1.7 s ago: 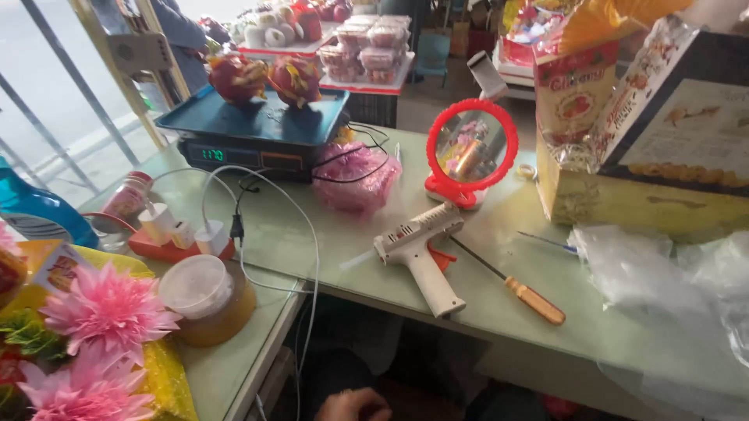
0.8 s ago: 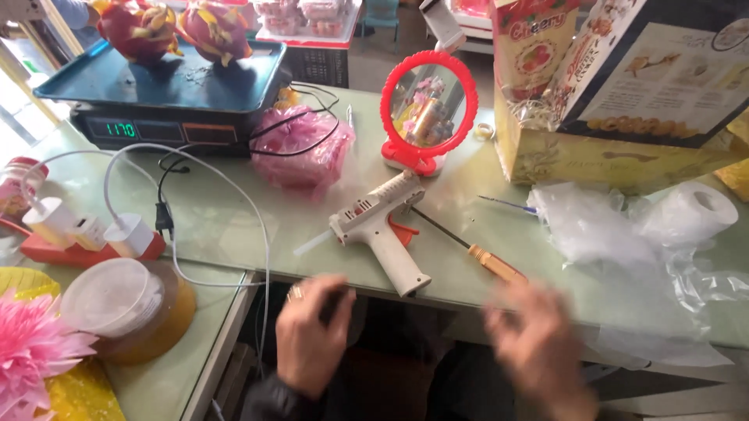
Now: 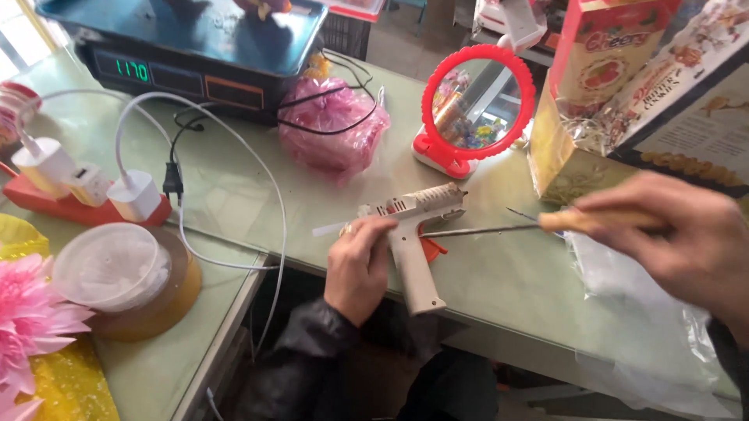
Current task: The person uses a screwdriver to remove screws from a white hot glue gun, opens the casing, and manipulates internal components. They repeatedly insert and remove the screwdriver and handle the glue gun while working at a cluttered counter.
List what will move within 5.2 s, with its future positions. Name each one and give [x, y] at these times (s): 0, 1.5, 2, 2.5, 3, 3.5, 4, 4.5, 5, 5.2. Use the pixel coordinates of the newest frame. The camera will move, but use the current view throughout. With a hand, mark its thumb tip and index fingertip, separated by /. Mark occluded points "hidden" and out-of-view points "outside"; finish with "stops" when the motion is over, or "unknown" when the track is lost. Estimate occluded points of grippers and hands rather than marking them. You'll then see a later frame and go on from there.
white hot glue gun: [406, 228] [412, 250] [413, 249] [413, 249] [413, 249] [413, 249] [413, 249] [413, 249] [423, 232] [424, 232]
screwdriver with yellow-orange handle: [548, 222] [459, 187] [455, 175] [460, 172] [461, 181] [460, 185] [466, 191] [476, 193] [626, 188] [668, 215]
left hand: [385, 236]/[396, 226] [452, 194]/[459, 179] [454, 185]/[457, 167] [469, 179]/[465, 174] [478, 203]/[465, 184] [485, 207]/[465, 193] [476, 204]/[453, 190] [471, 212]/[456, 184] [412, 244]/[403, 238] [406, 238]/[403, 233]
right hand: [589, 230]/[581, 204] [433, 153]/[489, 135] [496, 153]/[463, 163] [479, 156]/[450, 128] [449, 161]/[487, 147] [465, 155]/[464, 120] [493, 159]/[476, 147] [474, 157]/[471, 134] [712, 143]/[696, 109] outside

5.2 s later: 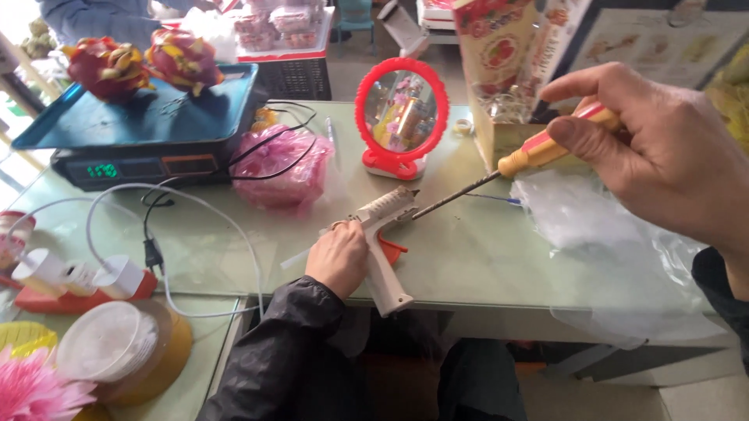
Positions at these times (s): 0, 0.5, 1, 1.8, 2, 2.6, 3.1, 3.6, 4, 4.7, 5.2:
white hot glue gun: [372, 236] [380, 235] [390, 237] [392, 276] [384, 237] [425, 247] [426, 241] [424, 246] [425, 261] [421, 265] [424, 267]
screwdriver with yellow-orange handle: [506, 168] [610, 203] [633, 227] [620, 262] [530, 263] [514, 246] stops
left hand: [358, 246]/[355, 242] [354, 245]/[357, 244] [371, 217]/[363, 223] [422, 225]/[426, 225] [373, 304]/[416, 280] [423, 287]/[433, 250] [423, 285]/[437, 242] [431, 286]/[441, 242] [424, 288]/[436, 248] [417, 294]/[432, 252] [419, 296]/[434, 253]
right hand: [556, 124]/[552, 99] [720, 171]/[710, 145] outside/[740, 176] [708, 267]/[694, 273] [593, 266]/[585, 270] [432, 287]/[459, 242] [430, 284]/[455, 245] [433, 289]/[456, 249] [437, 300]/[459, 259] [446, 292]/[448, 273] [452, 290]/[452, 274]

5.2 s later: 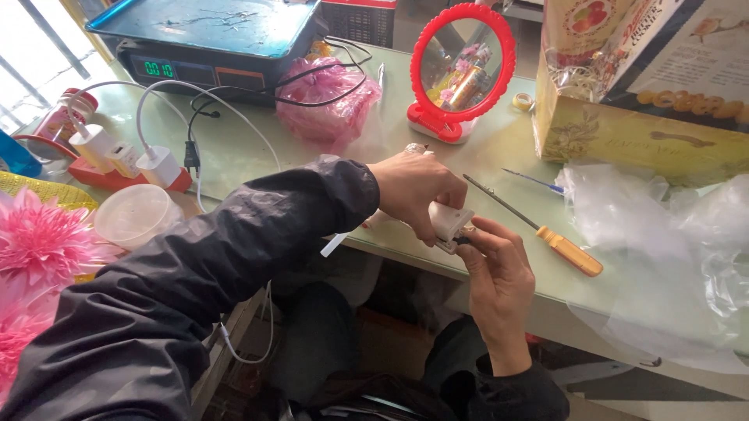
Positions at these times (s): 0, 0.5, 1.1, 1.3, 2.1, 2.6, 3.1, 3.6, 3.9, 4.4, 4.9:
left hand: [429, 246]/[456, 210] [433, 244]/[449, 211] [439, 247]/[461, 213] [440, 248]/[460, 213] [440, 247]/[462, 214] [438, 246]/[459, 211] [440, 242]/[458, 207] stops
right hand: [464, 244]/[468, 230] [469, 253]/[474, 244] [470, 259]/[482, 247] [467, 260]/[480, 249] [467, 261]/[498, 261] [472, 258]/[500, 259] [476, 250]/[506, 253] [481, 246]/[508, 250] stops

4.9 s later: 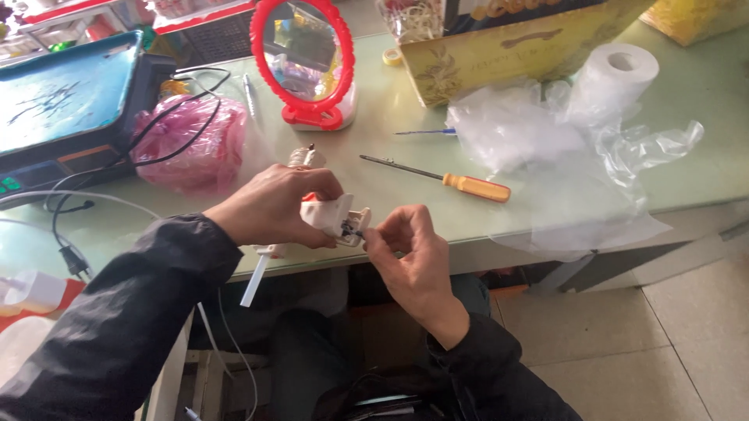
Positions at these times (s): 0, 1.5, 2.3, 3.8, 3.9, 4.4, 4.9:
white hot glue gun: [323, 214] [332, 220] [330, 220] [256, 232] [256, 232] [255, 235] [262, 236]
screwdriver with yellow-orange handle: [447, 179] [447, 179] [447, 179] [446, 175] [461, 160] [261, 183] [246, 186]
left hand: [334, 246]/[334, 201] [333, 252]/[342, 209] [320, 253]/[331, 215] [259, 313]/[267, 307] [215, 314]/[221, 309] [241, 280]/[206, 240] [246, 270]/[214, 239]
right hand: [367, 233]/[386, 229] [373, 230]/[390, 226] [331, 262]/[346, 212] [463, 194]/[468, 173] [477, 179]/[478, 156] [259, 174]/[224, 158] [235, 178]/[203, 166]

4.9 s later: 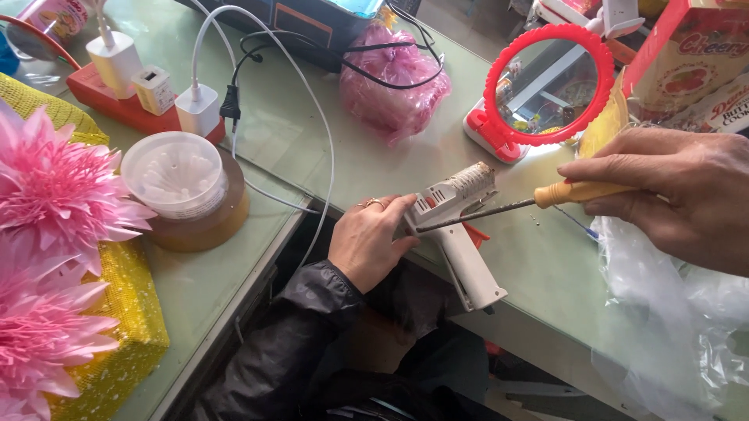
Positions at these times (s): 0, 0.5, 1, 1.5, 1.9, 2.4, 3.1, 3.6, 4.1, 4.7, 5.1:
white hot glue gun: [451, 225] [451, 226] [459, 235] [464, 236] [463, 239] [469, 242] [468, 238] [468, 236] [467, 238] [470, 237] [458, 226]
screwdriver with yellow-orange handle: [541, 198] [496, 178] [490, 182] [507, 182] [508, 174] [510, 191] [525, 185] [537, 188] [540, 192] [568, 211] [659, 216]
left hand: [415, 243]/[413, 198] [417, 243]/[414, 200] [469, 214]/[481, 172] [484, 207]/[489, 192] [491, 201]/[474, 197] [491, 209]/[494, 195] [486, 212]/[484, 201] [485, 214]/[487, 200] [480, 217]/[486, 201] [479, 233]/[474, 215] [438, 236]/[437, 224]
right hand: [587, 200]/[561, 167] [585, 151]/[515, 167] [591, 152]/[516, 191] [524, 144]/[557, 148] [580, 136]/[533, 150] [539, 163]/[539, 149] [567, 140]/[593, 153] [591, 189]/[560, 113] [636, 153]/[577, 114] [569, 203]/[564, 129] [735, 189]/[742, 125]

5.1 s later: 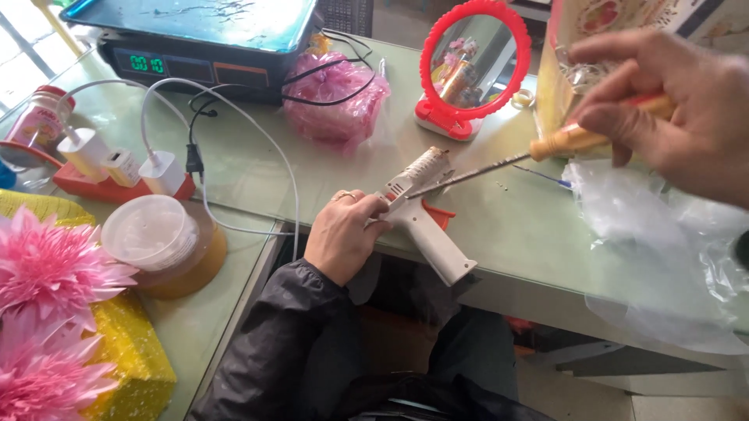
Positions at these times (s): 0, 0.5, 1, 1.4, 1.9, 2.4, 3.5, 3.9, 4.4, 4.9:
white hot glue gun: [413, 210] [412, 209] [412, 209] [403, 207] [412, 220] [398, 214] [400, 207] [378, 193] [392, 213] [354, 182]
screwdriver with yellow-orange handle: [536, 151] [595, 206] [572, 190] [487, 137] [515, 170] hidden [504, 92] [482, 73] [467, 76] [451, 66]
left hand: [389, 224]/[385, 214] [367, 235]/[355, 209] [356, 210]/[359, 190] [386, 239]/[365, 186] [403, 250]/[370, 215] [402, 238]/[359, 216] [388, 224]/[371, 204] [357, 193]/[344, 175] [388, 173]/[392, 161] [401, 188]/[400, 159]
right hand: [584, 108]/[575, 51] [640, 194]/[647, 174] [624, 168]/[628, 147] [521, 100]/[522, 54] [560, 132]/[563, 85] unknown

